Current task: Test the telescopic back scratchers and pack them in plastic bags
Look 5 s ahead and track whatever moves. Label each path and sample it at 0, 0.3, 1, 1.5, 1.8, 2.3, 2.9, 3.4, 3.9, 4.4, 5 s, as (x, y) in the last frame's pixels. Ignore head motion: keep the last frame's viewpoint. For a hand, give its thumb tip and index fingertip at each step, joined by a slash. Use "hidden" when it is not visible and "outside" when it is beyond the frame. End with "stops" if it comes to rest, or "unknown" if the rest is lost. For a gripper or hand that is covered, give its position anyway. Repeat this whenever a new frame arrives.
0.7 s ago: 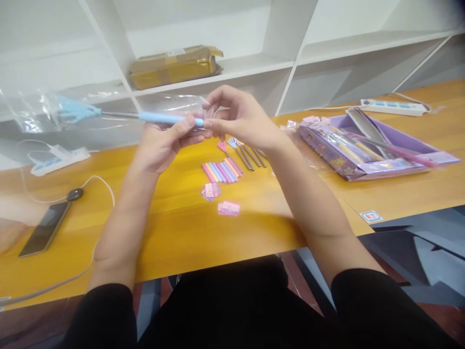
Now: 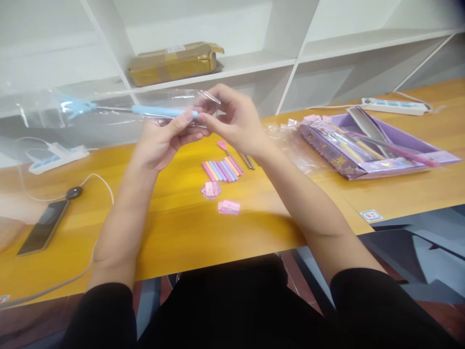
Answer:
blue back scratcher: (128, 111) (130, 112) (130, 116) (133, 116) (137, 119) (142, 123) (142, 129) (140, 127) (124, 94) (151, 63) (165, 58)
clear plastic bag: (113, 107) (115, 112) (111, 115) (116, 112) (119, 114) (122, 118) (122, 126) (122, 122) (109, 80) (143, 52) (161, 52)
left hand: (198, 107)/(197, 114) (199, 110)/(196, 115) (205, 111)/(200, 111) (209, 123)/(203, 122) (215, 131)/(207, 131) (217, 139)/(212, 132) (220, 146)/(217, 130) (218, 141)/(209, 135) (206, 142)/(197, 124) (213, 118)/(199, 130) (202, 124)/(198, 147)
right hand: (184, 118)/(195, 111) (185, 113)/(201, 112) (191, 93)/(207, 116) (190, 117)/(203, 112) (193, 121)/(200, 117) (202, 117)/(211, 117) (210, 116)/(216, 114) (205, 111)/(214, 107) (192, 132)/(200, 150) (199, 105)/(208, 135) (199, 106)/(201, 141)

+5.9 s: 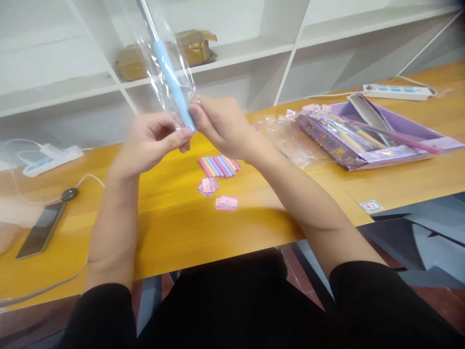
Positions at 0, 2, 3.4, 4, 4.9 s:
blue back scratcher: (154, 34) hidden (174, 180) (179, 188) (180, 191)
clear plastic bag: (151, 29) hidden (167, 168) (172, 178) (174, 182)
pink label card: (209, 183) (207, 183) (166, 106) (159, 136) (164, 155)
right hand: (188, 104)/(191, 128) (211, 185)/(201, 181) (174, 106)/(195, 105) (172, 125)/(171, 129) (171, 133)/(165, 143)

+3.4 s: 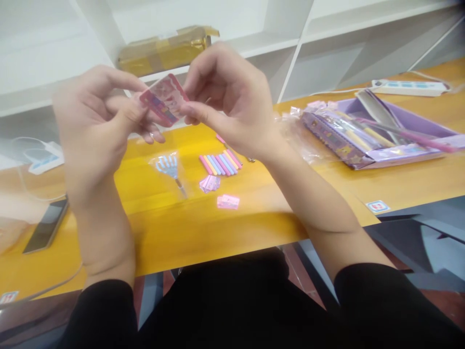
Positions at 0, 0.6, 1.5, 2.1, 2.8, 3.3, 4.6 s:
blue back scratcher: (175, 177) (178, 187) (179, 189) (178, 186) (180, 180) stops
clear plastic bag: (168, 166) (173, 176) (175, 180) (176, 178) (175, 173) stops
pink label card: (165, 101) (160, 132) (165, 152) (167, 159) (163, 150) (164, 145) (163, 151)
left hand: (158, 94)/(150, 92) (173, 112)/(169, 104) (179, 123)/(170, 106) (178, 108)/(170, 97) (170, 94)/(163, 90) (157, 104)/(159, 102) (179, 150)/(174, 120)
right hand: (174, 101)/(195, 101) (172, 121)/(171, 126) (172, 130)/(166, 140) (175, 140)/(164, 151) (159, 162)/(176, 158) (159, 153)/(188, 159) (161, 156)/(178, 164)

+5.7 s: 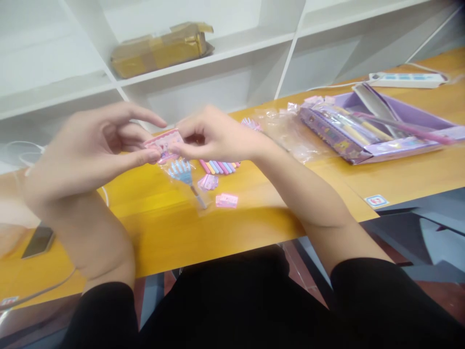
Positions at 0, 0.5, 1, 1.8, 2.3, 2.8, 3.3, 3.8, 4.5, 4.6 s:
blue back scratcher: (190, 184) (226, 126) (253, 82) (364, 119) stops
clear plastic bag: (182, 174) (220, 110) (248, 65) (350, 116) stops
pink label card: (164, 145) (204, 71) (241, 3) hidden hidden hidden hidden hidden hidden hidden
pink scratcher claw with metal rod: hidden (223, 141) (223, 141) (223, 141) (223, 141) (223, 141) (223, 141) (226, 141) (232, 142) (234, 139)
pink handle sleeve: hidden hidden (233, 157) (233, 157) (233, 157) (233, 157) (233, 157) (236, 156) (243, 157) (243, 155)
right hand: (167, 148)/(187, 156) (176, 185)/(180, 177) (232, 115)/(228, 108) (385, 91)/(401, 57) (291, 110)/(287, 115) (233, 140)/(236, 141) (224, 150)/(226, 142) (225, 150)/(229, 142) (232, 154)/(241, 156) (234, 152)/(243, 155)

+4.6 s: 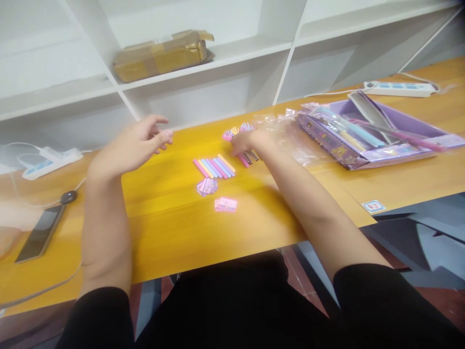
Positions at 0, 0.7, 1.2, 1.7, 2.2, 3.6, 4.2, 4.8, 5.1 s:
pink scratcher claw with metal rod: (234, 145) (234, 145) (212, 114) (205, 90) (226, 71) (235, 61) (232, 64) (235, 61) (231, 51)
pink handle sleeve: (242, 160) (243, 160) (203, 136) (176, 111) (164, 115) (149, 115) (149, 118) (149, 116) (137, 109)
left hand: (175, 132)/(170, 125) (177, 137)/(174, 130) (195, 148)/(192, 135) (183, 126)/(188, 125) (172, 117)/(180, 104) (166, 117)/(174, 103) (165, 120)/(180, 103) (165, 115)/(179, 100) (150, 109)/(165, 91)
right hand: (234, 157)/(242, 159) (237, 156)/(243, 161) (198, 126)/(204, 130) (174, 78)/(194, 111) (218, 59)/(225, 70) (243, 9)/(242, 57) (238, 19)/(236, 63) (242, 6)/(235, 56) (245, 5)/(238, 40)

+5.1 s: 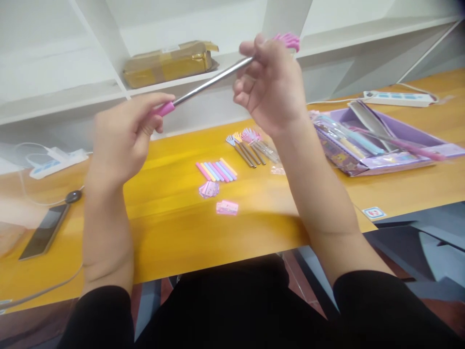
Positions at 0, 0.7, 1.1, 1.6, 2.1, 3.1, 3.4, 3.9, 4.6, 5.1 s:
pink scratcher claw with metal rod: (240, 66) (222, 98) (219, 103) (216, 107) (207, 116) (202, 122) (201, 123) (202, 126) (197, 133) (196, 135)
pink handle sleeve: (153, 115) (134, 128) (143, 128) (154, 130) (157, 133) (162, 133) (161, 133) (165, 139) (159, 141) (155, 143)
left hand: (160, 115)/(175, 98) (117, 106)/(143, 109) (124, 115)/(149, 115) (135, 117)/(159, 121) (135, 119)/(160, 124) (145, 122)/(164, 127) (145, 122)/(165, 126) (177, 137)/(172, 145) (178, 141)/(175, 148) (170, 142)/(176, 151)
right hand: (252, 24)/(244, 53) (249, 57)/(245, 77) (235, 58)/(244, 79) (234, 79)/(231, 90) (206, 89)/(213, 103) (211, 105)/(205, 116) (210, 109)/(207, 121) (206, 123)/(213, 128) (206, 132)/(206, 136) (207, 132)/(204, 135)

